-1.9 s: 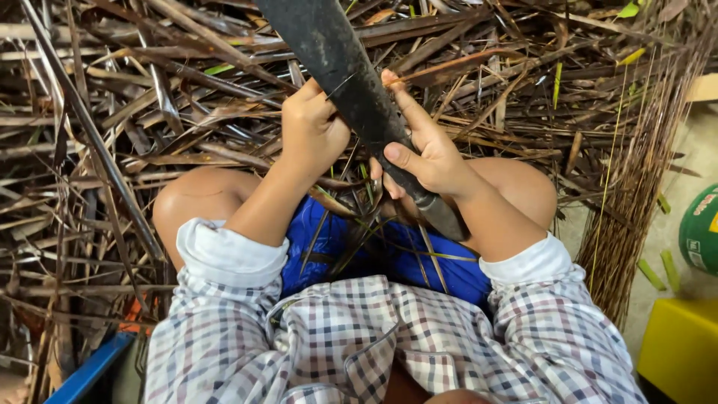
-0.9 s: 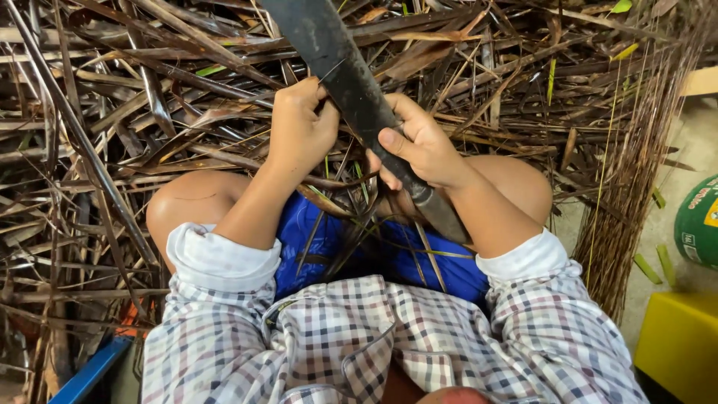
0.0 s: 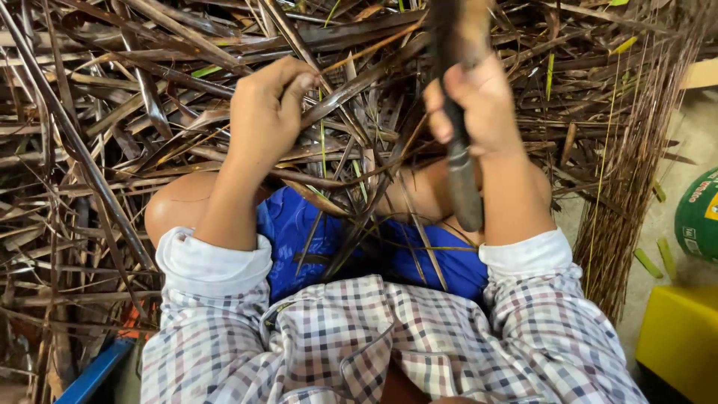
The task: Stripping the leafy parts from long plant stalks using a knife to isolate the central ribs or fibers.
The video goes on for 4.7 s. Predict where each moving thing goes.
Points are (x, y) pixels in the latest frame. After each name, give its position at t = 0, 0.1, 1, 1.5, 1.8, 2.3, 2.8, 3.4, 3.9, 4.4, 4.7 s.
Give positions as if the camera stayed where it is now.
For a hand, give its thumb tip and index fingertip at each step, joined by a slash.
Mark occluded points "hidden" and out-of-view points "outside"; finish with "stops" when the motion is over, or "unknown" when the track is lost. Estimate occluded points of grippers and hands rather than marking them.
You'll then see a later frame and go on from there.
black-bladed machete: (449, 67) (487, 59) (356, 89) (360, 88) (503, 50) (361, 93) (433, 75) (412, 72) (393, 91) (394, 112) (394, 112)
dried palm leaf with central rib: (381, 43) (369, 34) (408, 37) (401, 39) (312, 9) (293, 29) (295, 7) (291, 5) (483, 68) (633, 259) (619, 256)
left hand: (304, 77)/(317, 83) (297, 73)/(309, 80) (312, 84)/(326, 93) (302, 77)/(314, 83) (254, 51)/(264, 56) (256, 52)/(267, 60) (251, 42)/(258, 49) (239, 41)/(248, 49) (350, 110)/(365, 106) (304, 60)/(300, 69) (289, 54)/(278, 88)
right hand: (449, 78)/(447, 49) (485, 60)/(488, 39) (383, 132)/(371, 109) (389, 125)/(376, 99) (504, 31)/(504, 10) (385, 114)/(378, 97) (440, 76)/(432, 59) (412, 79)/(409, 71) (439, 109)/(428, 110) (638, 311)/(637, 298) (606, 322)/(608, 310)

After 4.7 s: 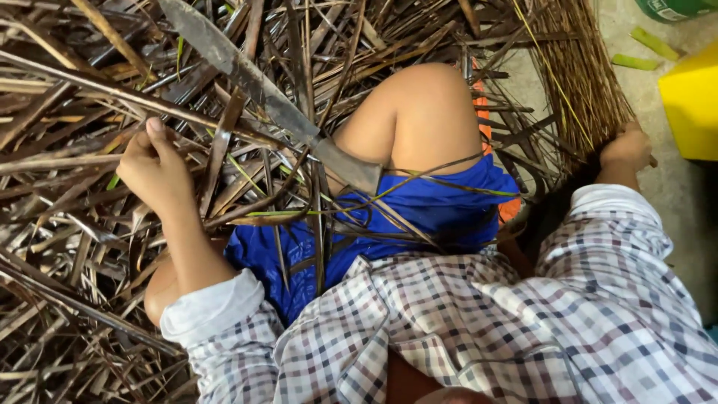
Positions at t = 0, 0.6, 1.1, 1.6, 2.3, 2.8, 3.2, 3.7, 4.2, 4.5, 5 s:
black-bladed machete: (267, 95) (267, 95) (257, 105) (237, 80) (185, 137) (190, 158) (193, 151) (214, 135) (199, 155) (192, 163) (195, 157)
dried palm leaf with central rib: hidden (238, 122) (208, 118) (86, 152) (119, 129) (189, 73) (203, 77) (218, 60) (215, 81) (205, 92) (206, 97)
left hand: (149, 121)/(164, 153) (193, 126)/(179, 121) (237, 120)/(228, 123) (83, 134)/(65, 120) (131, 120)/(148, 109) (185, 123)/(194, 111) (206, 131)/(197, 114) (188, 128)/(195, 113) (209, 132)/(210, 123) (215, 133)/(200, 116) (234, 139)/(199, 105)
right hand: (624, 143)/(621, 131) (346, 26)/(338, 24) (269, 120)/(278, 117) (258, 87)/(265, 96) (242, 154)/(231, 132) (243, 174)/(221, 163) (238, 166)/(214, 142) (239, 151)/(205, 94) (238, 171)/(199, 121) (242, 178)/(199, 113) (237, 174)/(196, 114)

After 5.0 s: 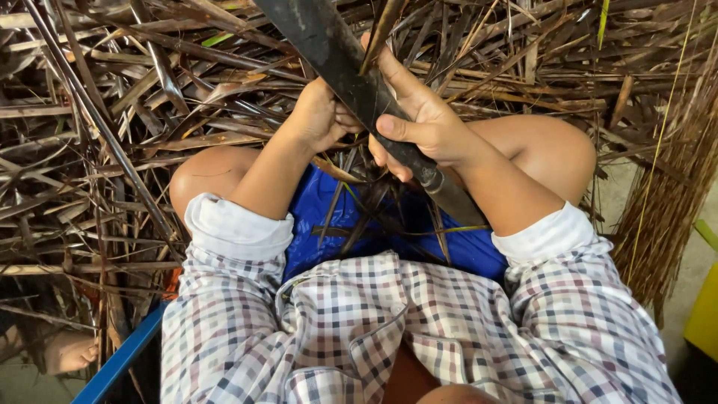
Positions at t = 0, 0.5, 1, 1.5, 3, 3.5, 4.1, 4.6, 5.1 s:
black-bladed machete: (357, 84) (370, 80) (371, 84) (379, 85) (482, 33) (498, 39) (506, 54) (409, 79) (366, 87)
dried palm leaf with central rib: (384, 27) (414, 26) (383, 21) (387, 19) (290, 42) (309, 33) (344, 17) (340, 29) (389, 33)
left hand: (376, 83)/(372, 30) (358, 54)/(356, 54) (362, 75)/(349, 75) (365, 61)/(369, 55) (57, 153)/(52, 144) unknown
right hand: (378, 125)/(369, 39) (375, 107)/(383, 25) (373, 99)/(389, 28) (378, 96)/(393, 26) outside outside outside (419, 101)/(437, 3) (391, 130)/(414, 28)

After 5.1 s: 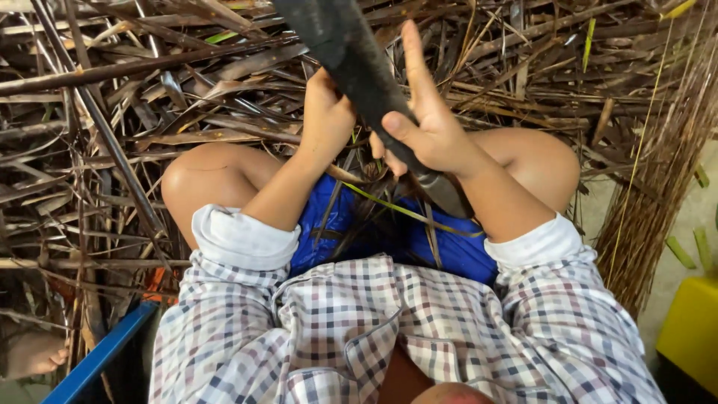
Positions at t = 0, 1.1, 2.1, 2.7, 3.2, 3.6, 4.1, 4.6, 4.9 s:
black-bladed machete: (365, 81) (438, 107) (369, 94) (490, 79) (508, 75) (528, 74) (391, 89) (493, 73) (441, 82)
dried palm leaf with central rib: (387, 34) (328, 73) (381, 49) (371, 51) (394, 36) (368, 26) (458, 36) (411, 41) (395, 44)
left hand: (359, 69)/(363, 66) (344, 66)/(342, 71) (342, 70)/(351, 79) (355, 86)/(353, 60) (323, 68)/(331, 54) (291, 58)/(301, 47) (344, 79)/(353, 65) (329, 74)/(337, 62) (342, 73)/(344, 62)
right hand: (386, 122)/(412, 28) (434, 80)/(431, 48) (378, 122)/(401, 43) (494, 63)/(509, 4) (521, 46)/(534, 2) (549, 39)/outside (402, 132)/(429, 54) (496, 92)/(547, 13) (442, 118)/(485, 36)

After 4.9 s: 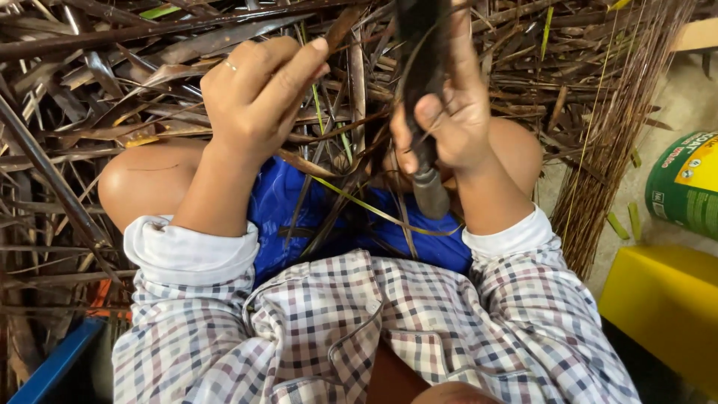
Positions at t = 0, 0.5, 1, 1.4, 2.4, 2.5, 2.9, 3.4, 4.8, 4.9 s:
black-bladed machete: (422, 67) (408, 64) (515, 57) (499, 54) (514, 75) (518, 73) (512, 75) (434, 47) (339, 120) (338, 120)
dried palm leaf with central rib: (376, 25) (363, 47) (384, 14) (376, 39) (288, 98) (286, 98) (258, 103) (348, 31) (373, 45) (373, 47)
left hand: (316, 57)/(319, 44) (302, 58)/(310, 54) (260, 39)/(268, 43) (218, 89)/(223, 88) (64, 214)/(71, 230) (53, 218)/(64, 238) (9, 245)/(6, 266) (284, 52)/(285, 53) (323, 116)/(324, 116) (328, 116)/(332, 123)
right hand: (423, 106)/(468, 19) (416, 114)/(451, 28) (530, 62)/outside (508, 62)/outside (537, 31)/(529, 11) (538, 28)/(524, 39) (530, 14)/(511, 30) (449, 77)/outside (376, 170)/(353, 74) (377, 170)/(353, 79)

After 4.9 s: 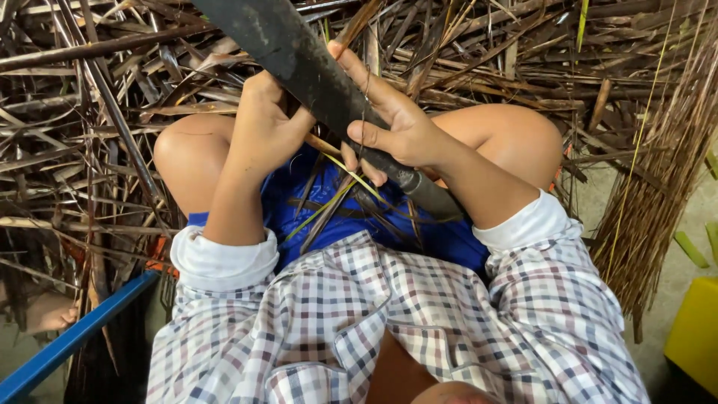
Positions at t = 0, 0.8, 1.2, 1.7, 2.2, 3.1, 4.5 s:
black-bladed machete: (317, 84) (313, 82) (338, 70) (412, 56) (429, 49) (432, 54) (348, 65)
dried palm leaf with central rib: (357, 25) (363, 20) (381, 11) (352, 51) (355, 48) (329, 43) (393, 20)
left hand: (319, 87)/(322, 93) (318, 87)/(318, 86) (319, 89)/(324, 88) (303, 106)/(302, 106) (283, 122)/(281, 119) (237, 113)/(244, 114) (290, 117)/(289, 124)
right hand: (351, 131)/(333, 50) (348, 136)/(335, 52) (365, 118)/(359, 29) (413, 73)/outside (431, 56)/outside (430, 65)/outside (377, 118)/(371, 28)

